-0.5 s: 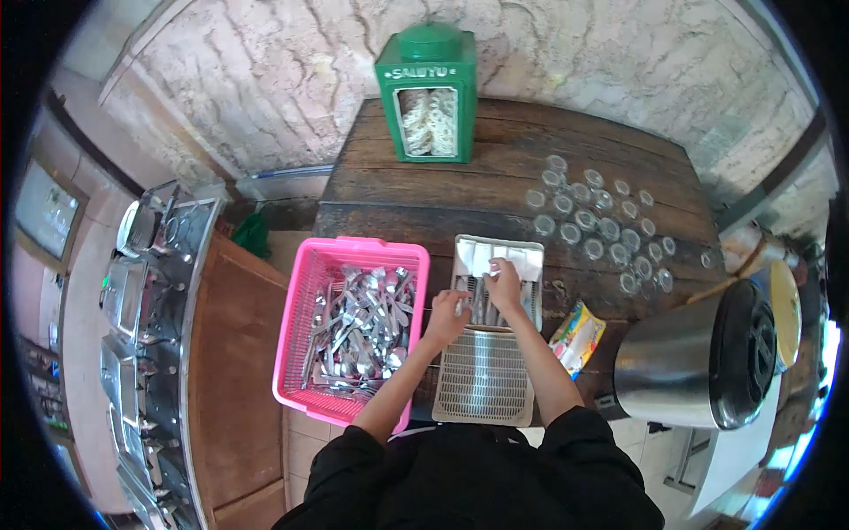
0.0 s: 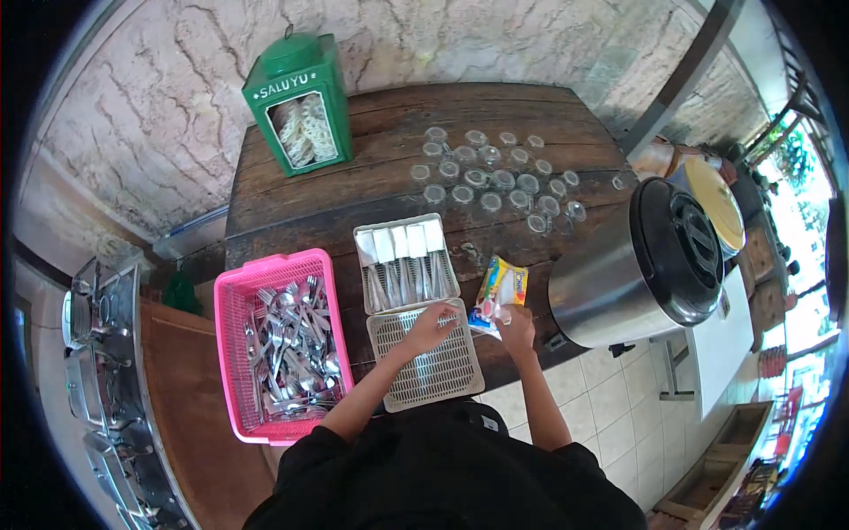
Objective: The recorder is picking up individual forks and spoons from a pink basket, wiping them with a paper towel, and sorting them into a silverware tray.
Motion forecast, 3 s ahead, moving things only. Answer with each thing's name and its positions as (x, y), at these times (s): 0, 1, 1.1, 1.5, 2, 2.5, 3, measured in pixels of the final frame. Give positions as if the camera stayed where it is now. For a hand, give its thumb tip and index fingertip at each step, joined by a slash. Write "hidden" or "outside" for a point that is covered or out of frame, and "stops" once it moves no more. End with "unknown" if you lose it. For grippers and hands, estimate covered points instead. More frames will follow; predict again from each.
white paper napkin: hidden (497, 303) (497, 306) (499, 296) (441, 312) (368, 366) (362, 350)
left hand: (456, 323)/(457, 312) (476, 337)/(489, 320) (478, 337)/(489, 321) (492, 316)/(487, 300) (428, 333)/(431, 321) (353, 363)/(360, 364) (290, 381)/(292, 371)
right hand: (497, 317)/(504, 307) (506, 314)/(507, 308) (509, 311)/(510, 306) (508, 299)/(501, 297) (435, 320)/(429, 316) (356, 367)/(348, 348) (343, 336)/(359, 329)

